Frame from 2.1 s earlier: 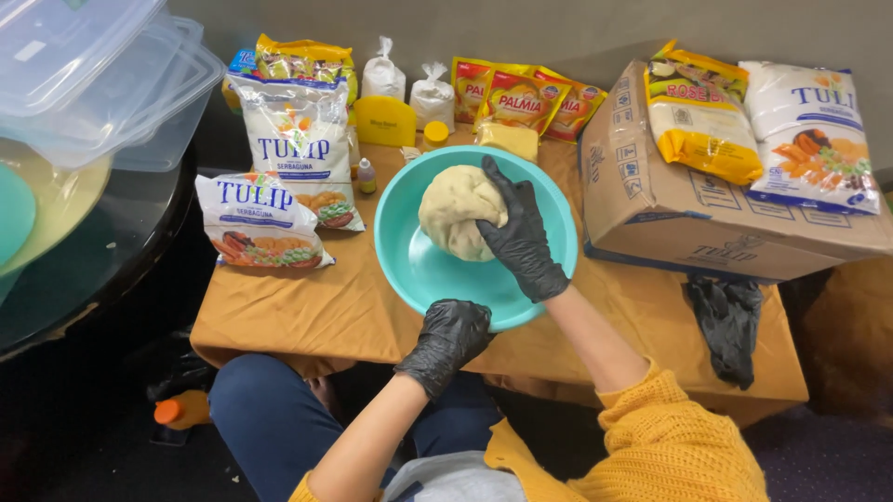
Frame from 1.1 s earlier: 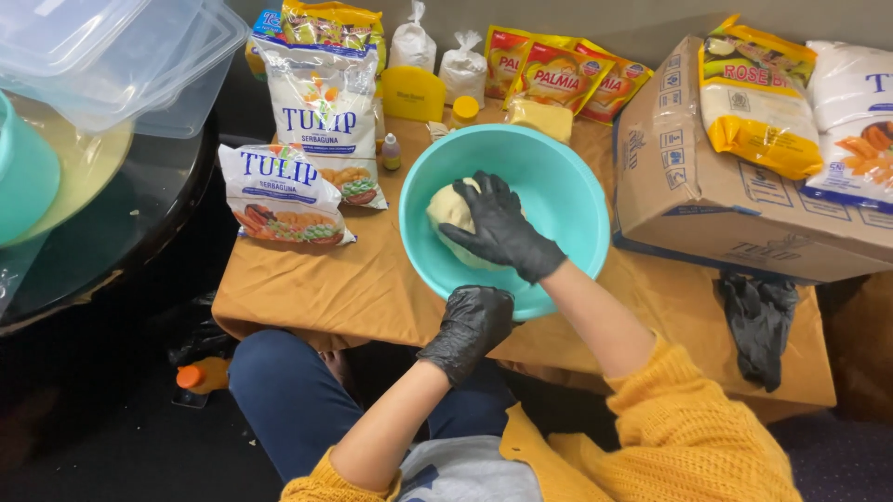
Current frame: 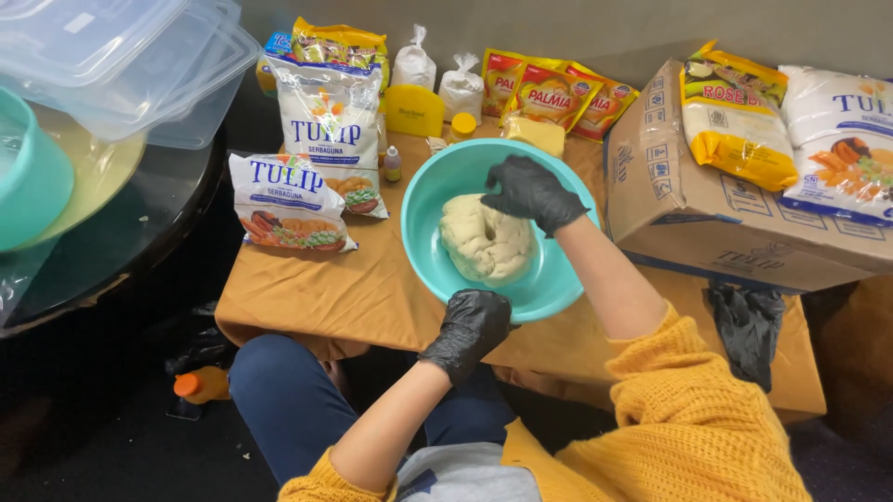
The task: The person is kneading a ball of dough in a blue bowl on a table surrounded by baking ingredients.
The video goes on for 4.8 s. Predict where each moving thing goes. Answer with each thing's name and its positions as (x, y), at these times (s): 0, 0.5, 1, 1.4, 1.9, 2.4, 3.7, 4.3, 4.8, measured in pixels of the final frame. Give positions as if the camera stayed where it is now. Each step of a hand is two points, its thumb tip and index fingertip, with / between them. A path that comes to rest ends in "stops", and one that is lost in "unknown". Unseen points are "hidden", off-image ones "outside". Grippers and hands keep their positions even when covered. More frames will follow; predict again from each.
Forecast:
ball of dough: (487, 238) (482, 249) (478, 215) (479, 235) (472, 222) (494, 220) (492, 251) (480, 246) (501, 240)
right hand: (482, 204)/(490, 195) (468, 259)/(459, 206) (485, 220)/(508, 186) (469, 254)/(487, 192) (430, 232)/(448, 197) (500, 207)/(505, 170) (498, 240)/(511, 199) (487, 236)/(488, 185) (505, 281)/(500, 251)

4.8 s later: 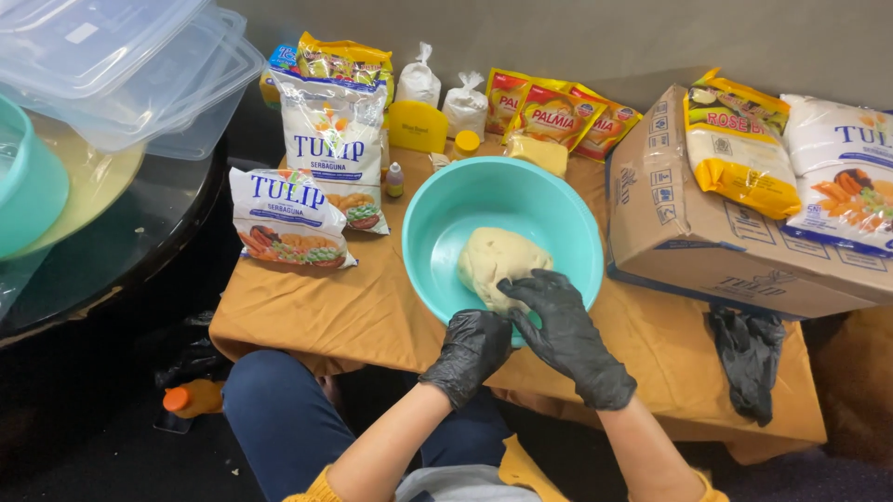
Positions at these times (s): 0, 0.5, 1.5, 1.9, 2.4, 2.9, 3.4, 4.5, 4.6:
ball of dough: (504, 268) (481, 242) (487, 262) (504, 263) (499, 267) (478, 260) (500, 288) (484, 279) (495, 272)
right hand: (507, 309)/(503, 278) (431, 237)/(467, 202) (444, 268)/(446, 228) (498, 258)/(516, 225) (517, 288)/(526, 282) (432, 260)/(447, 232) (501, 283)/(492, 249) (512, 323)/(476, 260) (489, 312)/(444, 268)

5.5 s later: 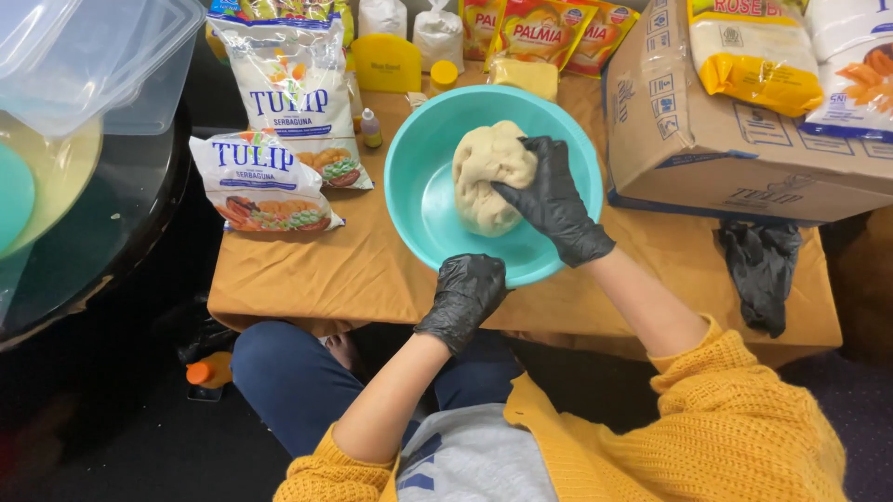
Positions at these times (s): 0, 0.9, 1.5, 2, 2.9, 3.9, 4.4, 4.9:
ball of dough: (493, 177) (478, 200) (478, 209) (473, 209) (486, 211) (457, 207) (490, 161) (490, 206)
right hand: (493, 188)/(521, 140) (466, 186)/(442, 151) (490, 199)/(474, 184) (452, 205)/(421, 173) (491, 199)/(475, 150) (438, 226)/(402, 179) (494, 163)/(523, 107) (482, 228)/(481, 196)

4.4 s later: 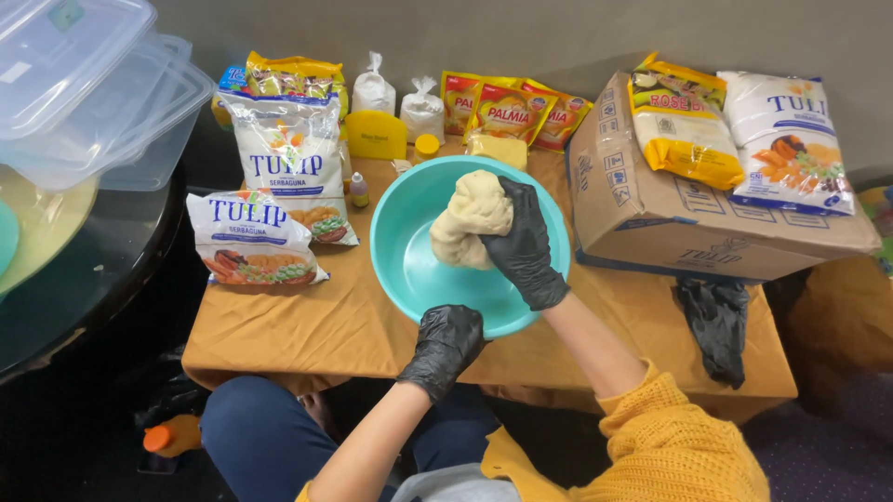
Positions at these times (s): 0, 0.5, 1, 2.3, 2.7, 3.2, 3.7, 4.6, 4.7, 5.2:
ball of dough: (472, 220) (471, 260) (456, 261) (490, 245) (458, 253) (447, 242) (452, 255) (450, 256) (451, 256) (458, 264)
left hand: (475, 333)/(464, 337) (486, 323)/(475, 329) (482, 335)/(467, 339) (492, 327)/(470, 324) (489, 335)/(468, 333) (485, 332)/(468, 338) (478, 323)/(463, 338) stops
right hand: (475, 222)/(500, 175) (465, 280)/(463, 251) (441, 266)/(443, 223) (504, 225)/(508, 212) (465, 275)/(488, 235) (398, 249)/(411, 222) (453, 260)/(432, 241) (430, 257)/(426, 221) (416, 251)/(422, 212) (439, 290)/(421, 236)

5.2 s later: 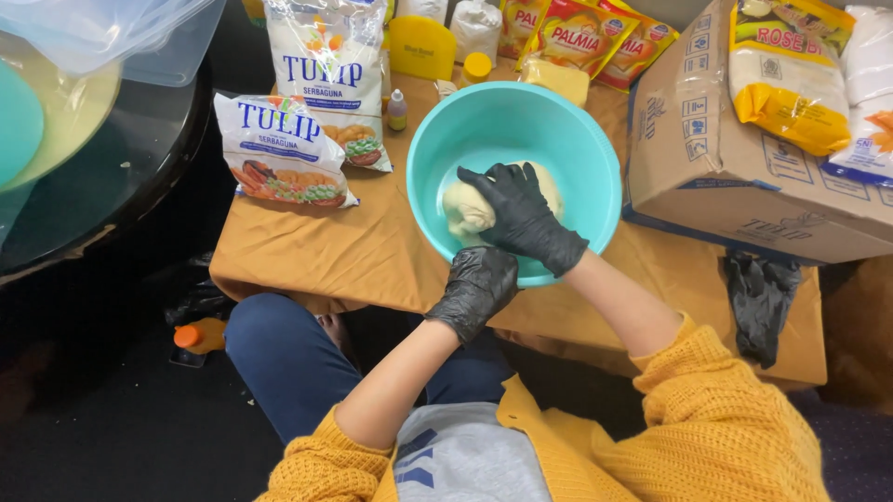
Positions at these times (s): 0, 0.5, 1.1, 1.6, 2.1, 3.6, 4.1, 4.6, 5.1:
ball of dough: (497, 204) (497, 169) (496, 206) (490, 195) (494, 189) (498, 194) (472, 207) (496, 209) (480, 206)
left hand: (513, 271)/(500, 278) (522, 289)/(503, 265) (515, 218)/(468, 132) (488, 199)/(466, 164) (487, 176)/(471, 158) (477, 196)/(468, 140) (518, 295)/(501, 282) (518, 286)/(503, 275) (507, 283)/(498, 282)
right hand: (473, 229)/(461, 167) (507, 196)/(524, 147) (510, 254)/(481, 145) (493, 207)/(483, 135) (484, 191)/(495, 132) (490, 197)/(498, 140) (466, 168)/(469, 158) (501, 242)/(505, 242) (480, 201)/(482, 186)

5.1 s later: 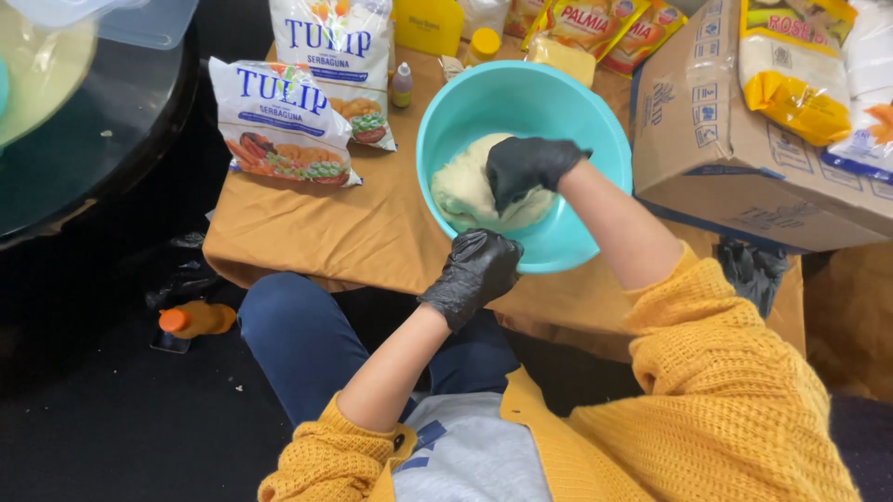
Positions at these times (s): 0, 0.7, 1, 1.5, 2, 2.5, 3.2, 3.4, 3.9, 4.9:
ball of dough: (486, 187) (521, 185) (573, 163) (515, 194) (498, 172) (485, 155) (521, 181) (512, 179) (499, 195) (511, 167)
left hand: (514, 265)/(505, 264) (523, 269)/(507, 262) (524, 275)/(510, 259) (553, 282)/(541, 263) (539, 259)/(531, 264) (537, 250)/(528, 258) (542, 256)/(533, 252) (540, 260)/(525, 259) (539, 265)/(521, 260) (539, 270)/(520, 264)
right hand: (486, 182)/(488, 166) (509, 184)/(506, 136) (597, 137)/(623, 112) (466, 179)/(471, 142) (475, 184)/(451, 161) (456, 126)/(458, 115) (563, 216)/(542, 210) (513, 117)/(516, 115) (501, 211)/(524, 133) (467, 166)/(477, 115)

